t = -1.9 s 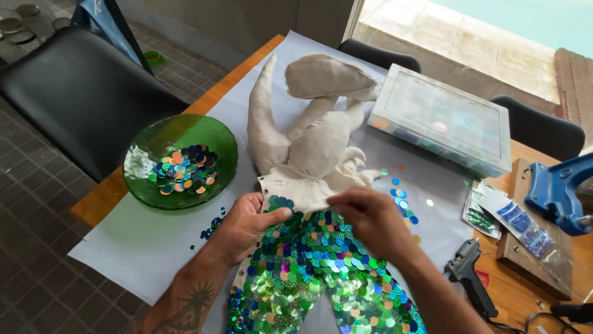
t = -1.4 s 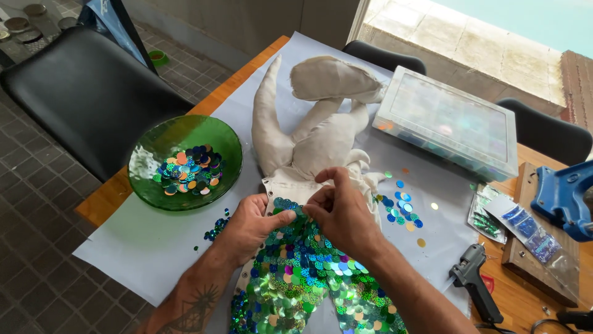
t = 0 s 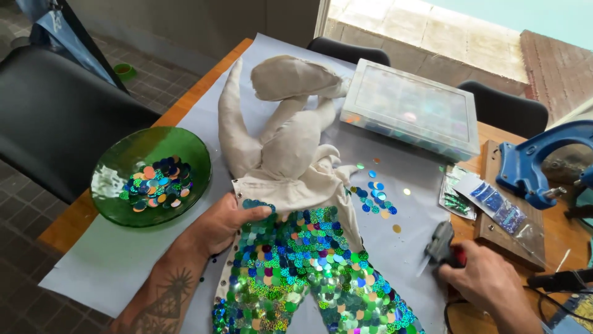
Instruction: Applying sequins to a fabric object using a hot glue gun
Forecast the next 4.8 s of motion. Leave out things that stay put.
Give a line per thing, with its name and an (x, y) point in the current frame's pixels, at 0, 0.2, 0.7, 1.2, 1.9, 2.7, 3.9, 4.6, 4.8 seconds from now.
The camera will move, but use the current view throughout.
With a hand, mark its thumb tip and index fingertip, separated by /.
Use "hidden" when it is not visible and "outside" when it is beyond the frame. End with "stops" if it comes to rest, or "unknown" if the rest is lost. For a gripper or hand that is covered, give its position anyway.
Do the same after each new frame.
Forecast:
black hot glue gun: (443, 249) (430, 226) (309, 218) (305, 216) (431, 240) (434, 248) stops
sequin-covered fabric piece: (301, 255) (299, 256) (286, 259) (283, 259) (299, 258) (297, 258) (281, 262) stops
dark blue round sequin: hidden hidden hidden hidden hidden (359, 193) (276, 214) stops
left hand: (270, 211)/(278, 196) (273, 212)/(282, 194) (271, 213)/(268, 212) (271, 212)/(240, 213) (272, 211)/(279, 196) (266, 208)/(263, 207) (263, 215)/(261, 215) (271, 217)/(269, 216) (271, 215)/(269, 214)
right hand: (442, 269)/(453, 248) (428, 241)/(426, 215) (312, 229)/(328, 250) (309, 228)/(327, 248) (444, 258)/(453, 237) (363, 195)/(362, 190) (287, 216)/(274, 219) (276, 211)/(281, 210) (273, 212)/(281, 211)

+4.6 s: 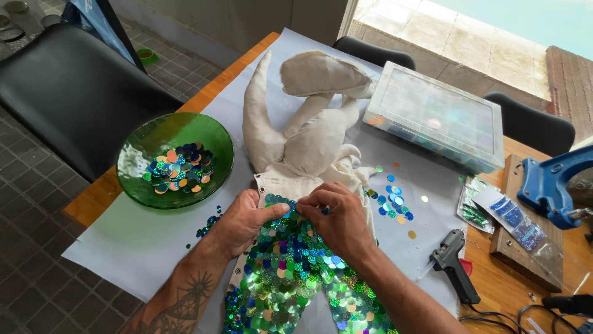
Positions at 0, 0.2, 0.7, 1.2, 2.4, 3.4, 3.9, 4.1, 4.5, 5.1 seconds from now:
black hot glue gun: (451, 260) (451, 260) (451, 260) (451, 260) (451, 260) (451, 260) (451, 260) (451, 260) (435, 245) (415, 229)
sequin-covered fabric piece: (301, 257) (302, 257) (305, 255) (319, 252) stops
dark blue round sequin: (296, 207) (295, 206) (299, 206) (299, 203) (290, 195) hidden hidden hidden hidden hidden
left hand: (291, 211)/(288, 210) (290, 209)/(288, 209) (304, 210)/(294, 208) (300, 202)/(285, 202) (288, 191)/(288, 174) (281, 194)/(272, 193) (289, 237)/(295, 222) (289, 248)/(291, 232) (267, 230)/(269, 216) (281, 200)/(271, 187)
right hand: (297, 206)/(303, 206) (295, 207)/(302, 206) (316, 200)/(316, 198) (412, 197)/(415, 190) (362, 247)/(358, 222) (338, 263)/(339, 226) (309, 262)/(316, 224) (295, 271)/(303, 228) (429, 255)/(435, 242) (408, 244)/(405, 243)

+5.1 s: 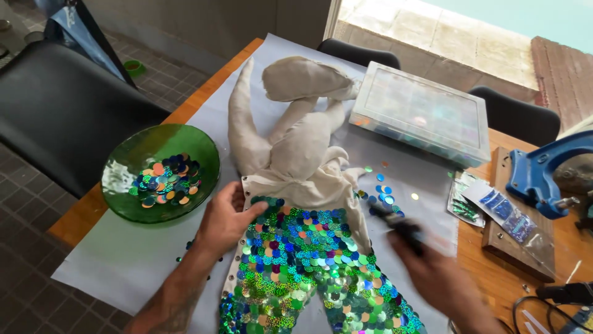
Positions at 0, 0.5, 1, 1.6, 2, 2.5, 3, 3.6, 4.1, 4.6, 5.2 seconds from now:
black hot glue gun: (400, 226) (320, 207) (316, 204) (313, 203) (376, 240) (438, 263) stops
blue glittery sequin: hidden hidden hidden hidden hidden hidden (378, 210) (293, 208) (288, 203) (282, 204) (280, 205)
left hand: (267, 205)/(257, 193) (269, 214)/(262, 194) (275, 218)/(275, 189) (276, 218)/(275, 186) (272, 220)/(275, 187) (272, 222)/(275, 186) (272, 219)/(277, 187) (273, 206)/(252, 186) (280, 199)/(277, 186) (286, 204)/(282, 187) (282, 205)/(279, 188)
right hand: (395, 242)/(393, 241) (313, 213)/(322, 232) (307, 210)/(324, 235) (306, 210)/(324, 235) (384, 251)/(384, 224) (448, 257)/(440, 244) (379, 210)/(378, 207) (297, 211)/(296, 210) (291, 203)/(293, 203) (290, 206)/(289, 206) (286, 207)/(288, 206)

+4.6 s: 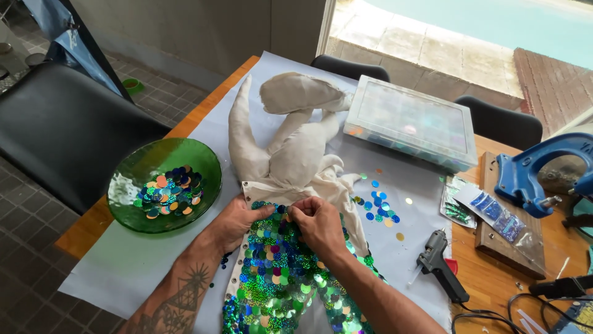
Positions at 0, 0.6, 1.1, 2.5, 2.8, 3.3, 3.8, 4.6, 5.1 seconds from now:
left hand: (286, 210)/(282, 194) (282, 211)/(279, 194) (286, 218)/(280, 195) (285, 217)/(282, 194) (287, 219)/(283, 192) (286, 218)/(283, 195) (286, 217)/(283, 190) (264, 205)/(282, 208) (270, 192)/(260, 182)
right hand: (290, 212)/(289, 212) (286, 213)/(288, 212) (293, 207)/(293, 203) (284, 211)/(290, 207) (285, 210)/(294, 206) (288, 208)/(300, 208) (320, 212)/(329, 216) (420, 237)/(424, 241) (407, 247)/(413, 245)

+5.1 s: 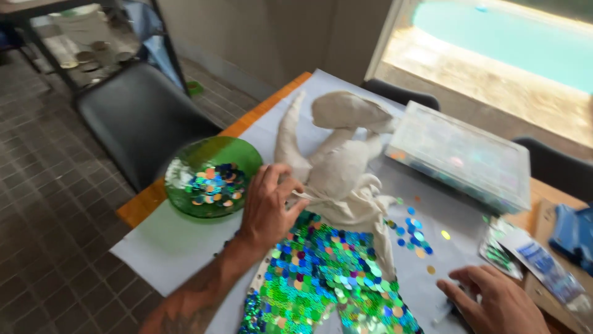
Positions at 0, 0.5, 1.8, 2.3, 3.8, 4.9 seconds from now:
black hot glue gun: (460, 302) (460, 302) (475, 299) (429, 257) (349, 230) (462, 303)
left hand: (308, 201)/(300, 191) (317, 201)/(312, 202) (322, 207)/(314, 202) (317, 206)/(309, 194) stops
right hand: (440, 283)/(447, 283) (392, 288)/(391, 265) outside/(494, 318) (427, 275)/(429, 291) (338, 236)/(354, 250) (425, 240)/(420, 234)

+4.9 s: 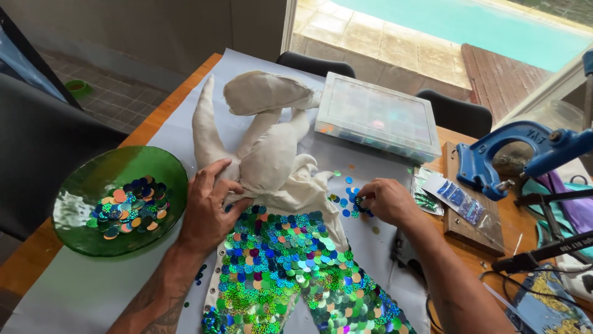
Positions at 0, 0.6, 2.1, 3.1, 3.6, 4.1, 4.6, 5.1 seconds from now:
blue round sequin: (359, 199) (360, 206) (270, 218) (266, 212) (259, 218) hidden hidden hidden
navy round sequin: hidden hidden (231, 195) (223, 199) (223, 198) (223, 199) (223, 198) (253, 219)
left hand: (253, 200)/(240, 192) (252, 200)/(238, 193) (247, 212)/(246, 215) (221, 202)/(219, 207) (223, 202)/(219, 205) (224, 202)/(219, 205) (224, 201)/(220, 203) (253, 223)/(253, 227)
right hand: (363, 203)/(358, 198) (362, 200)/(361, 201) (269, 213)/(271, 215) (269, 211)/(273, 216) (274, 231)/(260, 216) (276, 225)/(265, 212) (286, 219)/(275, 208) (386, 240)/(378, 235)

